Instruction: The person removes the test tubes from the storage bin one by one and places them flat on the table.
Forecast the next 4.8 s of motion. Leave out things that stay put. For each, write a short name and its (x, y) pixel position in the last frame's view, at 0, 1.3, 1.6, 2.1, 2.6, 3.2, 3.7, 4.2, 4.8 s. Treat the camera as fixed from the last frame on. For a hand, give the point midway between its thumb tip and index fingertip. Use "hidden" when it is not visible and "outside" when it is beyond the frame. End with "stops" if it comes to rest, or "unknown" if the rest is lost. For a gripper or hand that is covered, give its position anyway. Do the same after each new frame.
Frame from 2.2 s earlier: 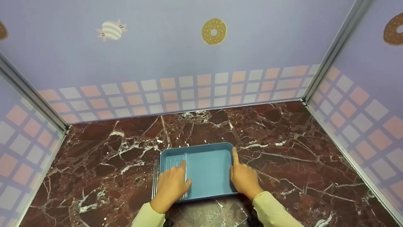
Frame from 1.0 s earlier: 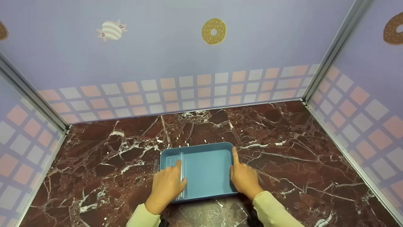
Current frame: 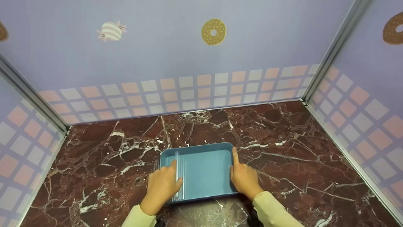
clear test tube: (177, 175) (172, 175) (170, 175) (167, 176) (165, 176) (162, 176) (159, 176) (157, 177) (154, 178)
left hand: (176, 169) (171, 166) (169, 166) (167, 167) (164, 168) (161, 169) (159, 169) (156, 169) (154, 169)

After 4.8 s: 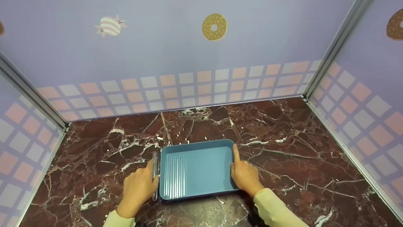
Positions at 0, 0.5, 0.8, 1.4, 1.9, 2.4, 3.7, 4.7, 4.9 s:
left hand: (154, 166) (153, 168) (153, 169) (153, 169) (152, 172) (153, 170) (161, 167) stops

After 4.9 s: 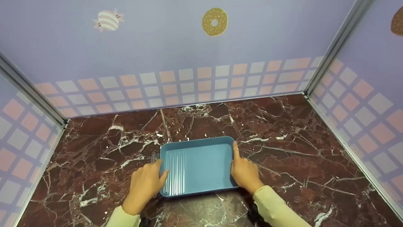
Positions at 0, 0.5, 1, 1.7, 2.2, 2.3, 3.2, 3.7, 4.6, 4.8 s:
left hand: (163, 164) (166, 165) (166, 169) (167, 170) (169, 170) (169, 170) (173, 174) (175, 174) (172, 171) (172, 170)

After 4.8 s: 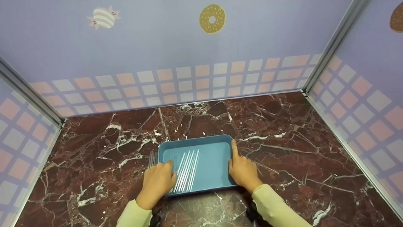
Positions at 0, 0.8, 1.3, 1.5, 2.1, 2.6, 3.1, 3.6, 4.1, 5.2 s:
clear test tube: (173, 172) (173, 172) (171, 172) (170, 172) (167, 172) (162, 172) (158, 172) (156, 171) (152, 172) (149, 173)
left hand: (170, 169) (171, 165) (170, 163) (169, 163) (166, 163) (162, 161) (159, 160) (156, 160) (152, 161) (148, 162)

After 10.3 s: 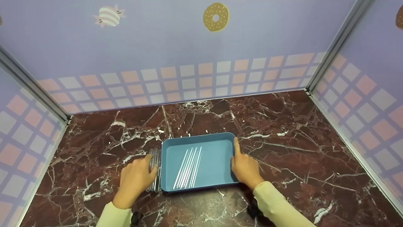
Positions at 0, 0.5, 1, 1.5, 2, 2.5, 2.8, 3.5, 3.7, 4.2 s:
left hand: (153, 159) (156, 158) (158, 159) (160, 159) (161, 159) (164, 159) (164, 159) (168, 159) (169, 159) (172, 160)

